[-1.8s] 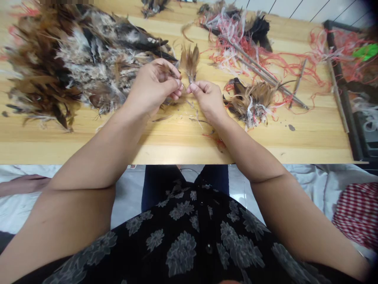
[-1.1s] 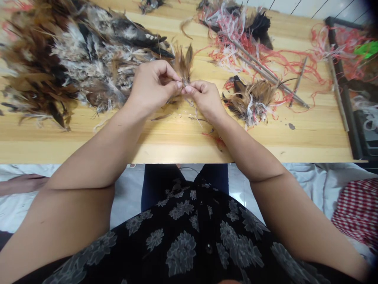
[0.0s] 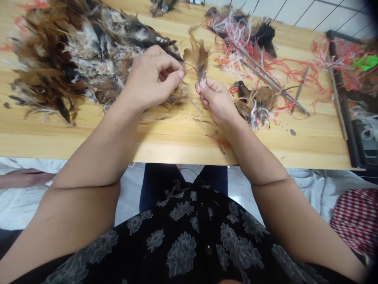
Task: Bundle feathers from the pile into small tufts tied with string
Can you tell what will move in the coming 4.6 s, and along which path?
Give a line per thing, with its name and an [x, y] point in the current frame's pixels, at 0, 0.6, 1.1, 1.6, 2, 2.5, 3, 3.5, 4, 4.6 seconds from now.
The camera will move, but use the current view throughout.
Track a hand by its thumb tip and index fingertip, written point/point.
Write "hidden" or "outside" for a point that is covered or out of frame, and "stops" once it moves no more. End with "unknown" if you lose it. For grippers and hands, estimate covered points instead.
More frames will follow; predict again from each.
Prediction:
small tuft of brown feathers: [200, 63] [202, 64] [193, 69] [193, 68] [193, 68] [206, 62] [203, 64] [194, 69] [188, 75] [209, 60]
left hand: [178, 82]/[182, 76] [191, 74]/[176, 73] [197, 84]/[182, 82] [194, 84]/[184, 84] [193, 87]/[185, 85] [182, 99]/[176, 99] [177, 92]/[180, 91] [177, 92]/[181, 90] [178, 85]/[183, 86] [169, 92]/[175, 92]
right hand: [188, 74]/[197, 92] [195, 74]/[196, 92] [184, 80]/[187, 97] [183, 81]/[186, 96] [182, 82]/[187, 97] [199, 76]/[197, 90] [197, 80]/[193, 91] [191, 88]/[189, 96] [188, 93]/[191, 101] [204, 75]/[203, 88]

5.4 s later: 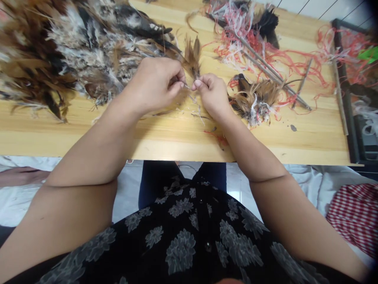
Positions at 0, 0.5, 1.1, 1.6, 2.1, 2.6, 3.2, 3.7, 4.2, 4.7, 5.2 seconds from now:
small tuft of brown feathers: [193, 59] [189, 62] [187, 65] [198, 51] [189, 58] [194, 55] [203, 51] [198, 56] [191, 59] [203, 51] [201, 53]
left hand: [177, 85]/[182, 84] [176, 83]/[179, 82] [179, 86]/[180, 83] [187, 70]/[184, 72] [195, 77]/[186, 82] [189, 77]/[181, 75] [176, 93]/[172, 93] [197, 68]/[181, 66] [200, 74]/[183, 73] [168, 94]/[163, 94] [170, 98]/[171, 102]
right hand: [190, 78]/[192, 90] [187, 80]/[188, 92] [184, 86]/[186, 96] [192, 68]/[192, 85] [178, 78]/[186, 94] [184, 69]/[188, 90] [194, 61]/[195, 86] [188, 64]/[189, 88] [180, 78]/[183, 91] [194, 69]/[194, 85] [193, 71]/[193, 87]

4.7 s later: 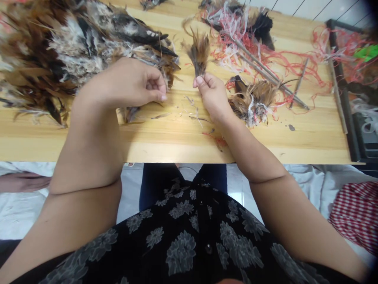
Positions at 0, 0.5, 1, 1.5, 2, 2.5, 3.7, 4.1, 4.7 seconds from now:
small tuft of brown feathers: [199, 55] [197, 57] [201, 55] [202, 55] [202, 53] [205, 51] [189, 60] [186, 62] [172, 56]
left hand: [165, 97]/[161, 98] [167, 101]/[169, 105] [162, 94]/[168, 95] [142, 100]/[148, 99] [167, 72]/[166, 62] [180, 106]/[173, 105] [189, 70]/[184, 80] [195, 78]/[179, 81] [188, 75]/[171, 81]
right hand: [191, 72]/[191, 88] [190, 75]/[191, 89] [194, 73]/[192, 87] [196, 74]/[194, 87] [194, 70]/[195, 86] [196, 67]/[198, 85] [182, 76]/[185, 91] [179, 82]/[184, 93] [171, 76]/[181, 94]

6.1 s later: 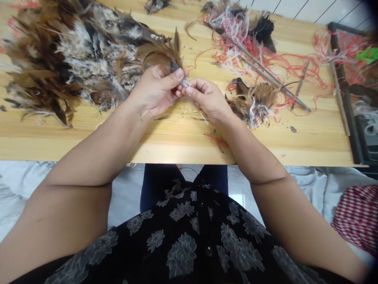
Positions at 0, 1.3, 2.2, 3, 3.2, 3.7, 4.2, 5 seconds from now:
small tuft of brown feathers: [167, 60] [180, 68] [200, 56] [186, 65] [187, 66] [192, 59] [197, 55] [196, 56]
left hand: [189, 73]/[183, 77] [196, 89]/[182, 82] [165, 90]/[170, 92] [195, 82]/[181, 85] [194, 85]/[180, 84] [159, 58]/[156, 61] [173, 88]/[179, 82] [177, 84]/[175, 83]
right hand: [169, 80]/[183, 92] [172, 83]/[183, 98] [195, 72]/[196, 87] [183, 80]/[179, 93] [182, 81]/[182, 95] [190, 76]/[189, 92] [193, 72]/[194, 90] [193, 74]/[193, 89]

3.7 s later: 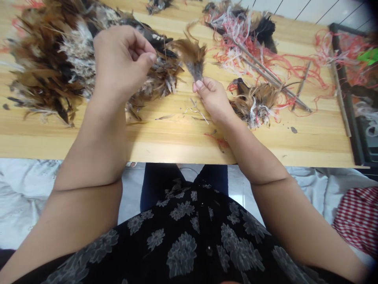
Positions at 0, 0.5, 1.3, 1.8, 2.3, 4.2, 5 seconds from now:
small tuft of brown feathers: [194, 59] [199, 56] [198, 56] [189, 66] [193, 64] hidden [200, 57]
left hand: [161, 58]/[158, 61] [174, 88]/[180, 82] [179, 84]/[176, 83] [183, 91]/[181, 88] [169, 77]/[172, 67] [160, 77]/[163, 76] [167, 81]/[164, 78]

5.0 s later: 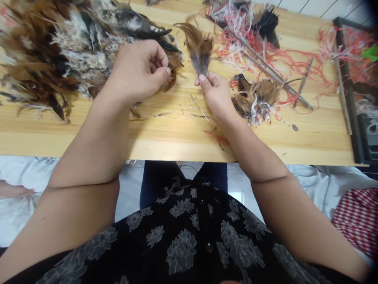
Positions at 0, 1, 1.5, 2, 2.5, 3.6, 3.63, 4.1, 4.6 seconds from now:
small tuft of brown feathers: [200, 50] [190, 60] [189, 59] [188, 59] [188, 61] [189, 57] [190, 54] [210, 39] [205, 44]
left hand: [166, 76]/[162, 73] [191, 76]/[169, 70] [196, 71]/[174, 72] [197, 76]/[184, 79] [195, 79]/[185, 86] [198, 77]/[185, 83] [197, 76]/[185, 82] [192, 107]/[194, 109] [182, 76]/[176, 77]
right hand: [195, 72]/[193, 86] [183, 74]/[184, 89] [181, 76]/[182, 89] [188, 81]/[188, 92] [178, 79]/[182, 94] [179, 67]/[191, 91] [183, 65]/[193, 89] [204, 64]/[207, 79] unknown

